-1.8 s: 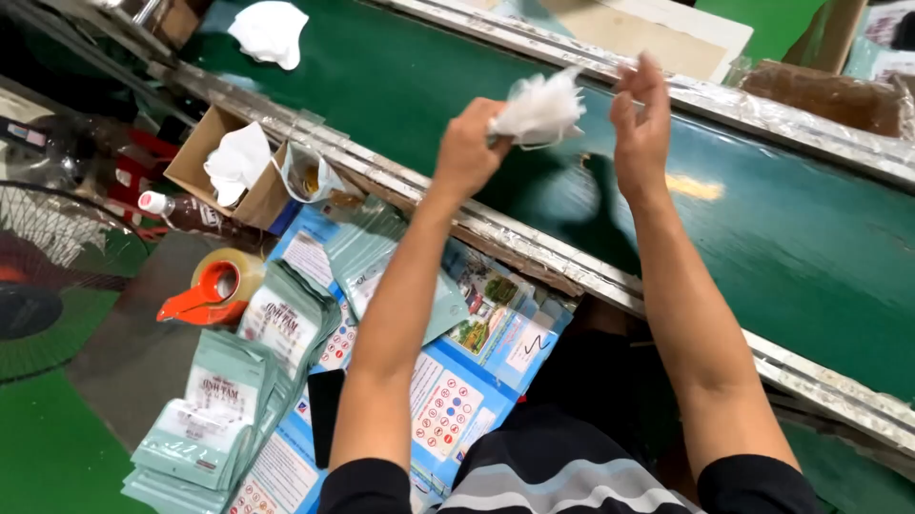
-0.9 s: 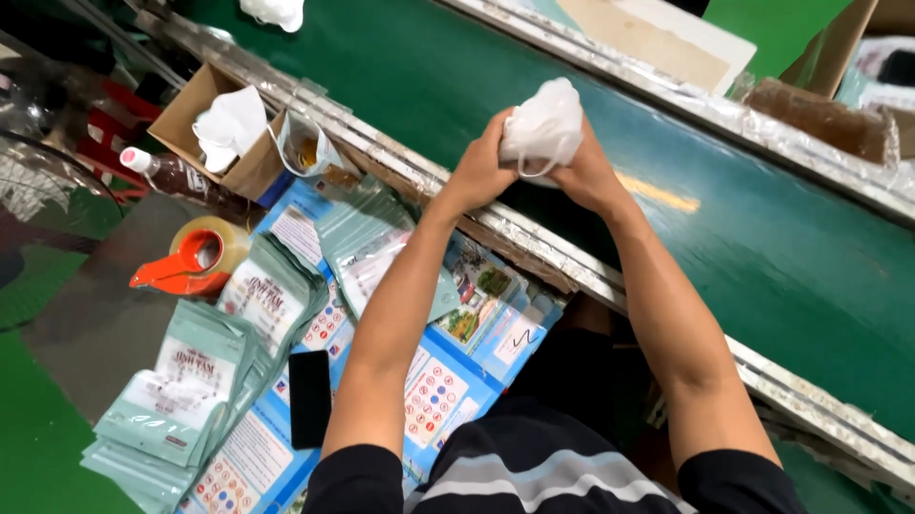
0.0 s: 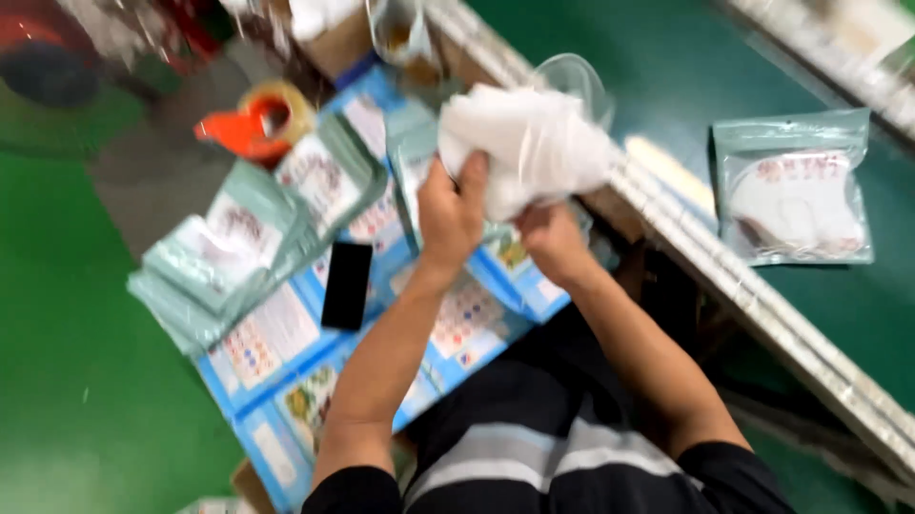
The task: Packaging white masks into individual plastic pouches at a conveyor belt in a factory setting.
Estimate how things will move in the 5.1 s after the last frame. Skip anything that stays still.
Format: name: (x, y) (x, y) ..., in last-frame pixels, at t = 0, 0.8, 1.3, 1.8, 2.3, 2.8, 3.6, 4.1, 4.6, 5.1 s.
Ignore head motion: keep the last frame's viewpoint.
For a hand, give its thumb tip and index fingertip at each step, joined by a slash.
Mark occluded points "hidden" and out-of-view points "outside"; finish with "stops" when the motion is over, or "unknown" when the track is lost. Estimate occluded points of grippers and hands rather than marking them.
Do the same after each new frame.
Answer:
stack of white masks: (526, 147) (503, 279) (434, 234) (417, 221) (418, 225) (426, 231) (491, 234) (566, 227) (599, 214) hidden
teal plastic zip pouch: (460, 187) (460, 187) (460, 187) (455, 178) (465, 175) (467, 158) (475, 153) (637, 145) (586, 209) (583, 263)
left hand: (484, 160)/(478, 150) (486, 298)/(476, 248) (423, 247)/(425, 238) (383, 232)/(409, 217) (394, 245)/(411, 224) (402, 244)/(420, 224) (475, 221)/(474, 211) (542, 252)/(545, 236) (523, 212)/(538, 199) (574, 272)/(571, 228)
right hand: (505, 224)/(501, 186) (494, 286)/(499, 237) (493, 222)/(488, 204) (493, 233)/(479, 220) (502, 230)/(488, 219) (492, 213)/(490, 205) (508, 228)/(522, 202) (599, 210)/(604, 189) (520, 313)/(519, 300) (602, 273)/(604, 260)

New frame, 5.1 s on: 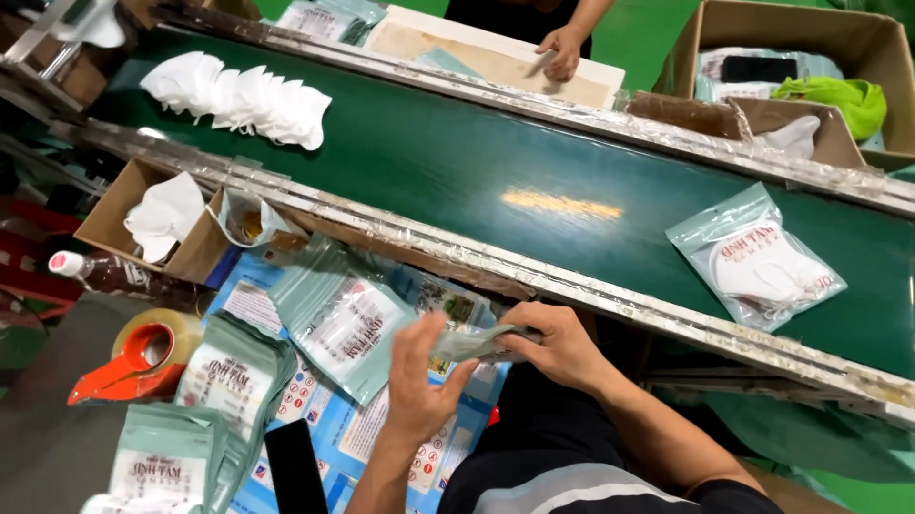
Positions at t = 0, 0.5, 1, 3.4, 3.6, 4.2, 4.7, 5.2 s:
teal plastic zip pouch: (479, 344) (490, 359) (502, 357) hidden hidden hidden hidden hidden
stack of white masks: hidden hidden hidden (225, 101) (225, 101) (267, 59) (504, 149) (464, 132)
left hand: (475, 356)/(453, 324) (465, 359)/(470, 345) (465, 359)/(470, 344) unknown
right hand: (501, 341)/(497, 329) (504, 354)/(494, 342) (514, 349)/(505, 338) (459, 221)/(452, 187) (433, 226)/(426, 196) (430, 211)/(430, 172) (540, 122)/(562, 125) (510, 114)/(504, 104)

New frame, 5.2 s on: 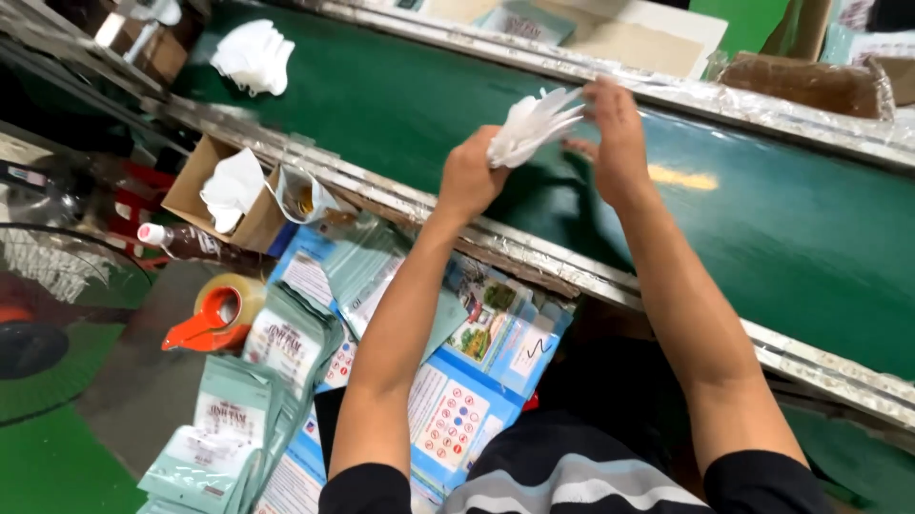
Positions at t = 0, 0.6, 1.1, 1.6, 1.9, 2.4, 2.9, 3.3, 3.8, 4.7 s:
stack of white masks: (536, 126) (523, 162) (527, 144) (520, 156) (530, 152) (513, 159) (510, 162) (511, 160) (513, 157) (513, 165)
left hand: (510, 157)/(508, 129) (516, 181)/(503, 135) (514, 175)/(485, 125) (524, 169)/(501, 128) (514, 180)/(485, 129) (520, 190)/(501, 140) (503, 177)/(489, 140) (500, 178)/(498, 148) (498, 177)/(494, 147) (538, 179)/(495, 124)
right hand: (594, 101)/(589, 87) (519, 207)/(546, 107) (541, 161)/(547, 120) (545, 168)/(542, 133) (595, 121)/(551, 125) (579, 127)/(537, 130) (576, 129)/(536, 133) (575, 130)/(538, 134) (576, 129)/(539, 134) (537, 183)/(537, 135)

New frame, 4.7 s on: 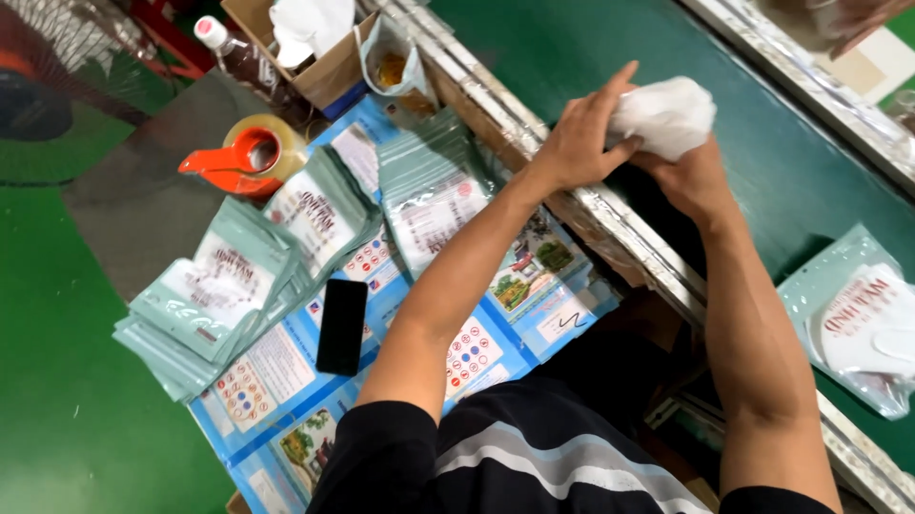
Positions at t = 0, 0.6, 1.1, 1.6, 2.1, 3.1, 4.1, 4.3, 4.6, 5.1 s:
stack of white masks: (665, 116) (561, 205) (497, 308) (427, 272) (451, 269) (527, 243) hidden hidden hidden hidden
teal plastic zip pouch: (440, 221) (440, 221) (440, 221) (440, 221) (433, 215) (540, 196) (553, 284) (549, 281) (541, 277) (578, 298)
left hand: (643, 142)/(628, 61) (548, 226)/(532, 191) (491, 327)/(473, 282) (416, 285)/(415, 275) (430, 279)/(442, 269) (497, 271)/(503, 263) (528, 278)/(532, 259) (526, 280)/(533, 264) (519, 279)/(530, 266) (539, 282)/(549, 275)
right hand: (647, 146)/(674, 92) (554, 229)/(552, 199) (509, 308)/(499, 287) (472, 245)/(463, 230) (463, 275)/(460, 262) (528, 250)/(533, 233) (560, 284)/(561, 270) (560, 281)/(562, 268) (556, 282)/(560, 269) (603, 286)/(599, 271)

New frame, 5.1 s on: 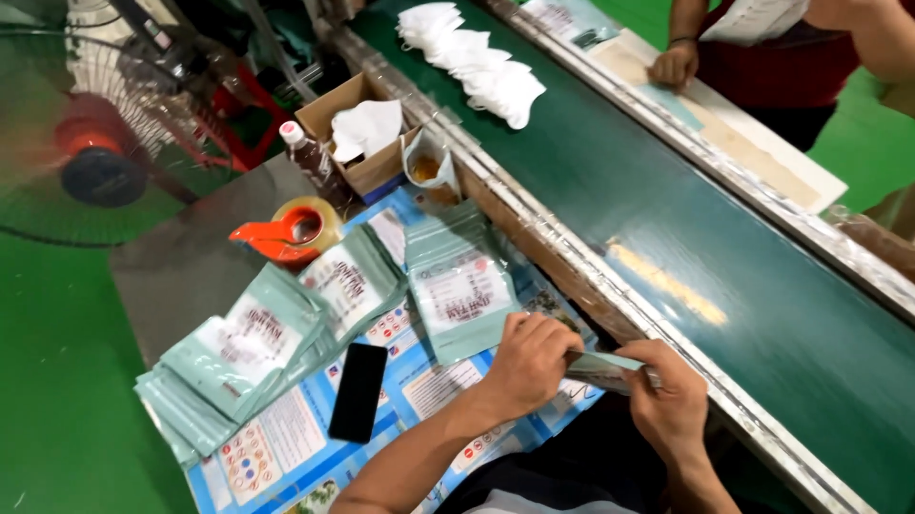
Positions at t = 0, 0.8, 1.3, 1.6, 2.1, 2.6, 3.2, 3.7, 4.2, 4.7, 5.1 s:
stack of white masks: (493, 80) (493, 80) (572, 80) (654, 160) (666, 209) (663, 213) (664, 193) (673, 193) (674, 200) (667, 202) (660, 197)
left hand: (568, 357)/(578, 349) (545, 107)/(520, 76) (601, 122)/(570, 99) (630, 179)/(620, 129) (564, 124)/(570, 97) (635, 275)/(659, 204) (625, 225)/(624, 151) (617, 209)/(613, 166) (618, 209)/(605, 165) (630, 242)/(619, 179) (620, 241)/(601, 175)

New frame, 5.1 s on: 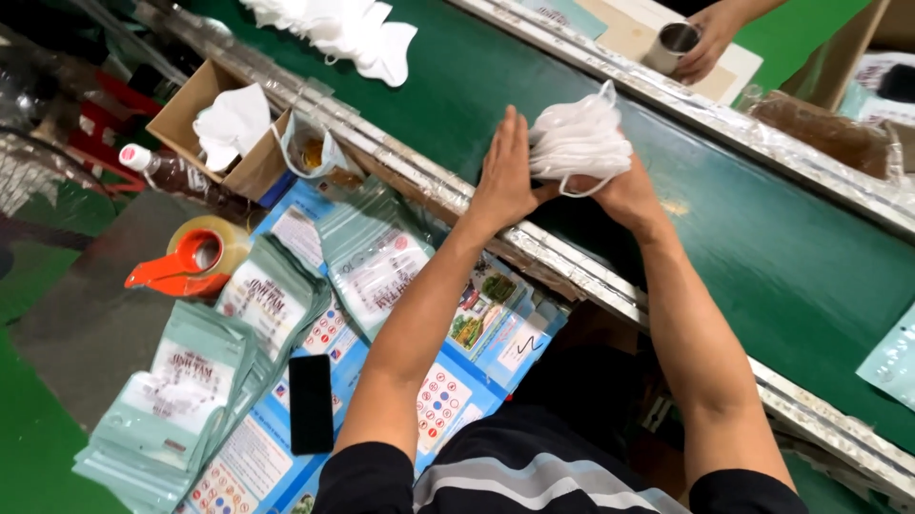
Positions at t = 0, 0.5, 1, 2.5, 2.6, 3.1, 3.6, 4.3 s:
stack of white masks: (579, 140) (552, 159) (545, 147) (592, 148) (592, 148) (594, 149) (611, 130) (568, 158)
left hand: (561, 190)/(524, 123) (548, 181)/(531, 134) (538, 167)/(525, 130) (577, 174)/(549, 143) (576, 170)/(547, 145) (569, 162)/(548, 146) (517, 147)/(508, 146) (548, 183)/(537, 144)
right hand: (560, 184)/(569, 145) (535, 195)/(548, 136) (540, 177)/(542, 138) (638, 128)/(592, 123) (638, 127)/(591, 121) (640, 127)/(595, 122) (628, 130)/(610, 113) (560, 187)/(572, 130)

